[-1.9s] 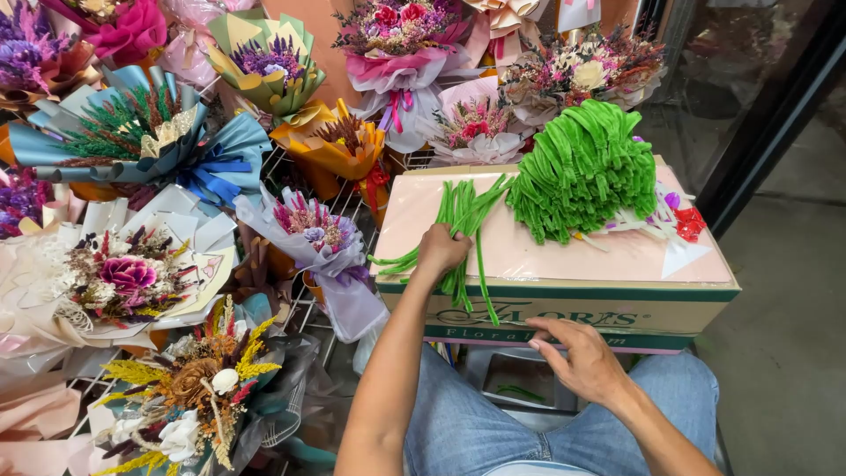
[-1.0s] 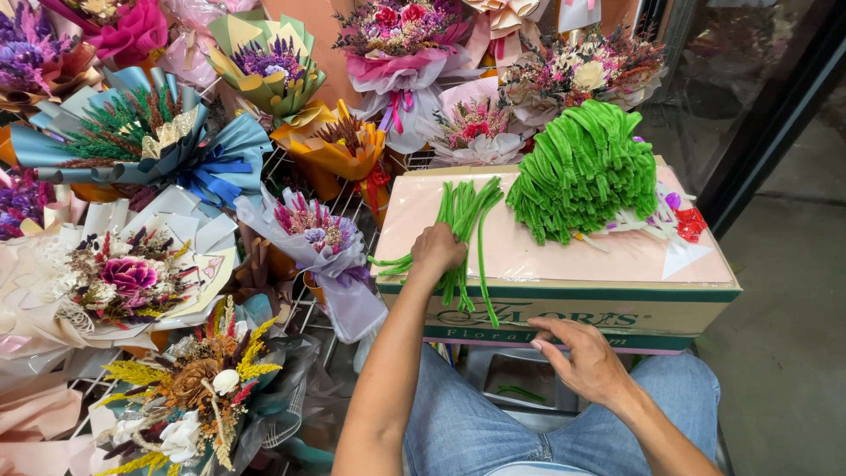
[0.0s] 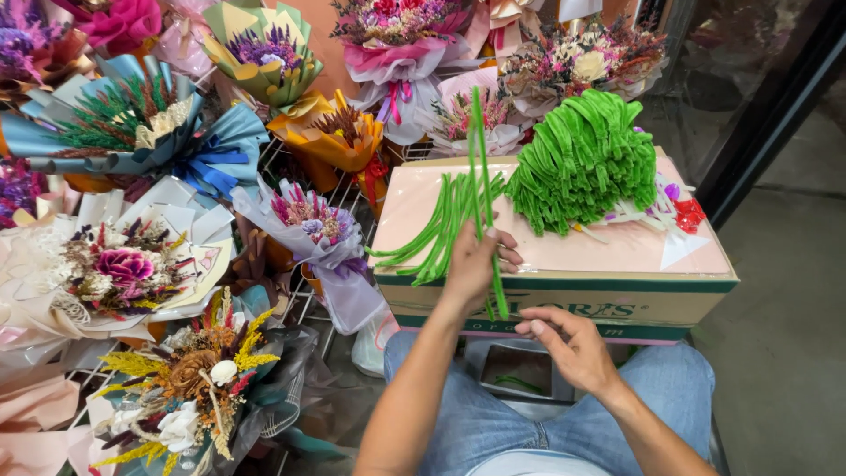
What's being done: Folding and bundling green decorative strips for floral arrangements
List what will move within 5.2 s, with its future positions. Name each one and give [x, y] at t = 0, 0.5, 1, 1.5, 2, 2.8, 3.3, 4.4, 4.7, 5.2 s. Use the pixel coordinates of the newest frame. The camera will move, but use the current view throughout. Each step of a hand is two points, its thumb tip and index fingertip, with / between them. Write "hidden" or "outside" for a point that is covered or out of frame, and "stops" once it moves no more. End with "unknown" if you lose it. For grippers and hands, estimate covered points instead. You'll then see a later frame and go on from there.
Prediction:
bunch of green pipe cleaners: [485, 218] [528, 281] [530, 305] [517, 288] [529, 278] [582, 317] [594, 311] [563, 318] [558, 318] [559, 328]
left hand: [494, 229]/[498, 217] [535, 301]/[544, 291] [536, 330]/[543, 332] [531, 312]/[534, 311] [542, 316]/[540, 308] [542, 371]/[544, 371] [524, 375]/[531, 373] [550, 316]/[550, 322] [548, 313]/[542, 322] [560, 311]/[561, 309]
right hand: [534, 323]/[520, 314] [533, 339]/[530, 365] [532, 353]/[533, 380] [537, 369]/[540, 343] [537, 364]/[548, 345] [569, 320]/[556, 325] [587, 308]/[570, 309] [565, 322]/[562, 292] [564, 319]/[574, 337] [563, 288]/[549, 285]

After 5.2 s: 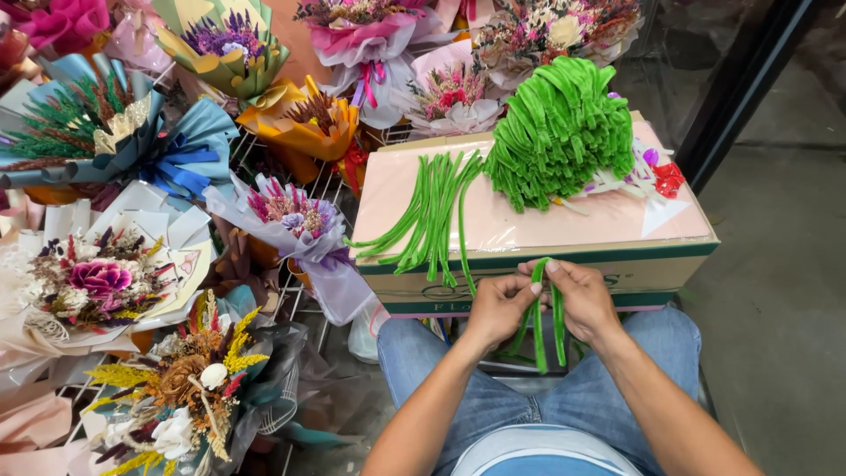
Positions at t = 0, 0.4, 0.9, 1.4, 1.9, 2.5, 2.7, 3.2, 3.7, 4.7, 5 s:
bunch of green pipe cleaners: [546, 304] [543, 308] [530, 294] [527, 310] [533, 313] [538, 305] [539, 303] [533, 284] [537, 303] [530, 304] [530, 307]
left hand: [545, 287]/[546, 285] [544, 285]/[545, 284] [529, 265]/[526, 265] [540, 291]/[536, 291] [547, 290]/[543, 292] [542, 281]/[538, 281] [544, 281]/[540, 280] [541, 284]/[537, 280] [530, 267]/[531, 266] [527, 255]/[526, 253] [527, 269]/[527, 277]
right hand: [548, 263]/[533, 261] [540, 258]/[525, 256] [529, 295]/[514, 312] [550, 269]/[541, 265] [548, 271]/[541, 272] [542, 273]/[536, 265] [542, 272]/[538, 263] [551, 274]/[542, 267] [541, 277]/[531, 274] [523, 293]/[518, 307] [524, 299]/[518, 312]

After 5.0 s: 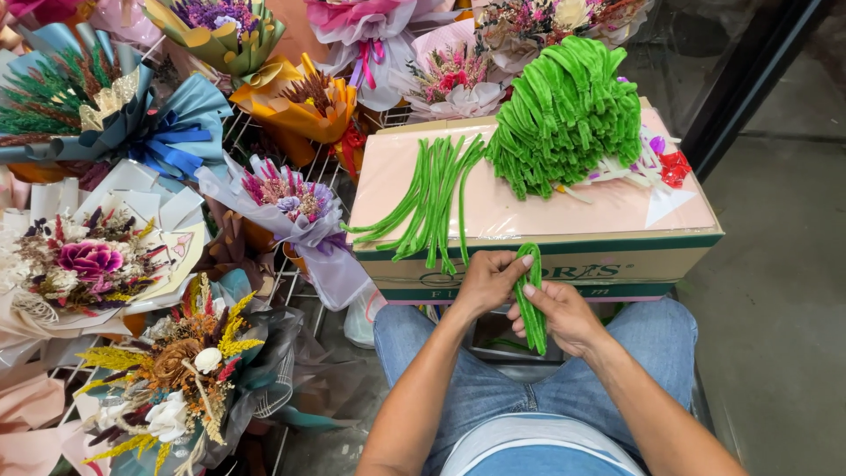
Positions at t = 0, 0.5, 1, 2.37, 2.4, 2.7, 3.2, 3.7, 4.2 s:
bunch of green pipe cleaners: [530, 296] [531, 293] [536, 285] [542, 333] [543, 334] [544, 346] [536, 287] [497, 262] [539, 310]
left hand: [528, 257]/[528, 266] [533, 254]/[539, 259] [525, 260]/[524, 259] [548, 331]/[529, 331] [548, 331]/[527, 334] [551, 340]/[521, 342] [508, 249]/[494, 281] [492, 244]/[510, 255] [549, 309]/[533, 298]
right hand: [524, 287]/[518, 301] [527, 281]/[518, 295] [541, 293]/[534, 306] [540, 338]/[573, 345] [539, 340]/[575, 346] [540, 350]/[542, 373] [552, 308]/[549, 333] [533, 324]/[531, 349] [549, 285]/[541, 281]

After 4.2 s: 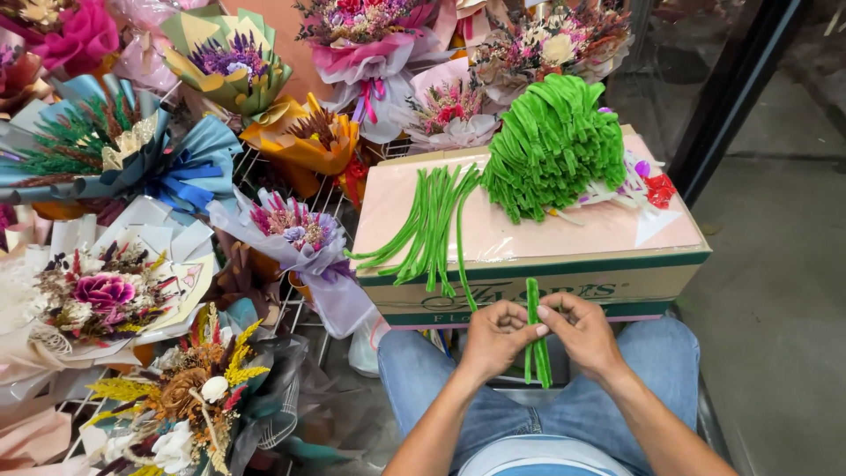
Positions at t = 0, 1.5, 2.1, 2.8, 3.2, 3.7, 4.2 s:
bunch of green pipe cleaners: [535, 331] [538, 315] [532, 312] [542, 322] [550, 338] [555, 322] [552, 313]
left hand: [545, 330]/[529, 319] [503, 299]/[503, 297] [516, 301]/[515, 302] [535, 325]/[534, 337] [527, 356]/[526, 366] [546, 333]/[549, 343] [547, 325]/[553, 327]
right hand: [543, 306]/[535, 302] [579, 307]/[575, 296] [559, 335]/[545, 329] [560, 326]/[555, 293] [585, 315]/[558, 290] [591, 298]/[560, 270] [549, 309]/[541, 305]

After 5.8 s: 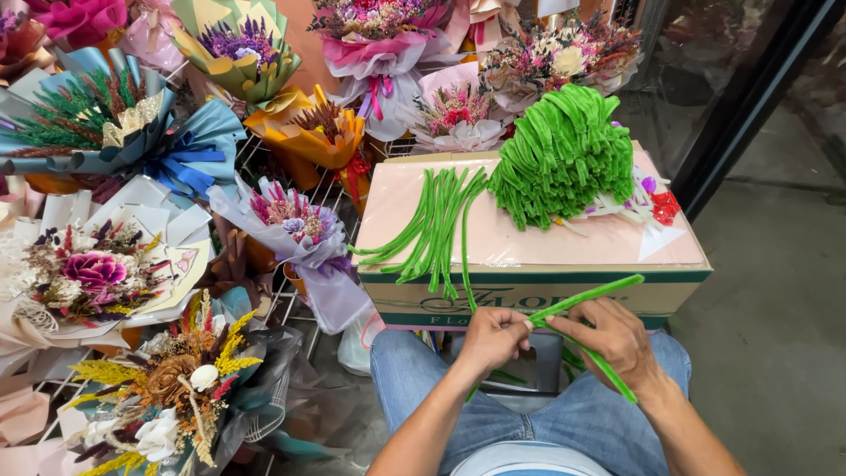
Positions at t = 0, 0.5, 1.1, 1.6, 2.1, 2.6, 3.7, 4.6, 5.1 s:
bunch of green pipe cleaners: [539, 319] [548, 332] [552, 322] [545, 318] [553, 327] [550, 321] [547, 320] [539, 342] [532, 341]
left hand: [524, 329]/[532, 327] [541, 331]/[548, 328] [543, 331]/[551, 329] [540, 328]/[547, 322] [542, 320]/[547, 319] [540, 326]/[545, 323] [540, 317]/[545, 324] [544, 307]/[544, 305] [535, 302]/[536, 303]
right hand: [572, 324]/[551, 320] [560, 329]/[546, 320] [553, 314]/[566, 348] [554, 327]/[548, 321] [555, 322]/[552, 338] [556, 323]/[562, 330] [558, 317]/[548, 311] [551, 307]/[546, 296] [542, 304]/[535, 292]

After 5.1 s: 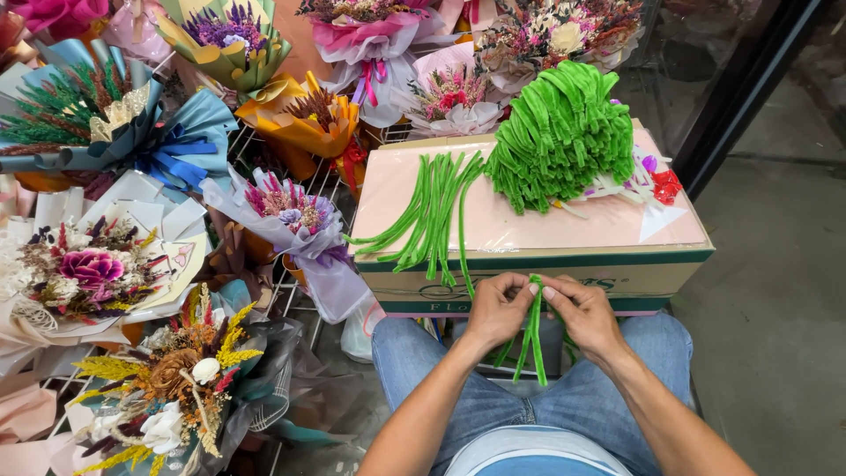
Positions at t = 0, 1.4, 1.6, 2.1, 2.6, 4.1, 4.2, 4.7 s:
bunch of green pipe cleaners: [533, 325] [533, 322] [530, 317] [524, 291] [521, 288] [522, 273] stops
left hand: [536, 286]/[537, 287] [535, 284]/[533, 275] [531, 277]/[532, 272] [535, 279]/[533, 273] [528, 279]/[533, 282] [533, 278]/[556, 293] [532, 278]/[550, 294] [539, 289]/[559, 295]
right hand: [542, 288]/[535, 275] [530, 302]/[526, 295] [522, 303]/[513, 309] [528, 305]/[513, 317] [531, 311]/[517, 330] [532, 308]/[533, 329] [536, 306]/[526, 328] [535, 310]/[534, 333]

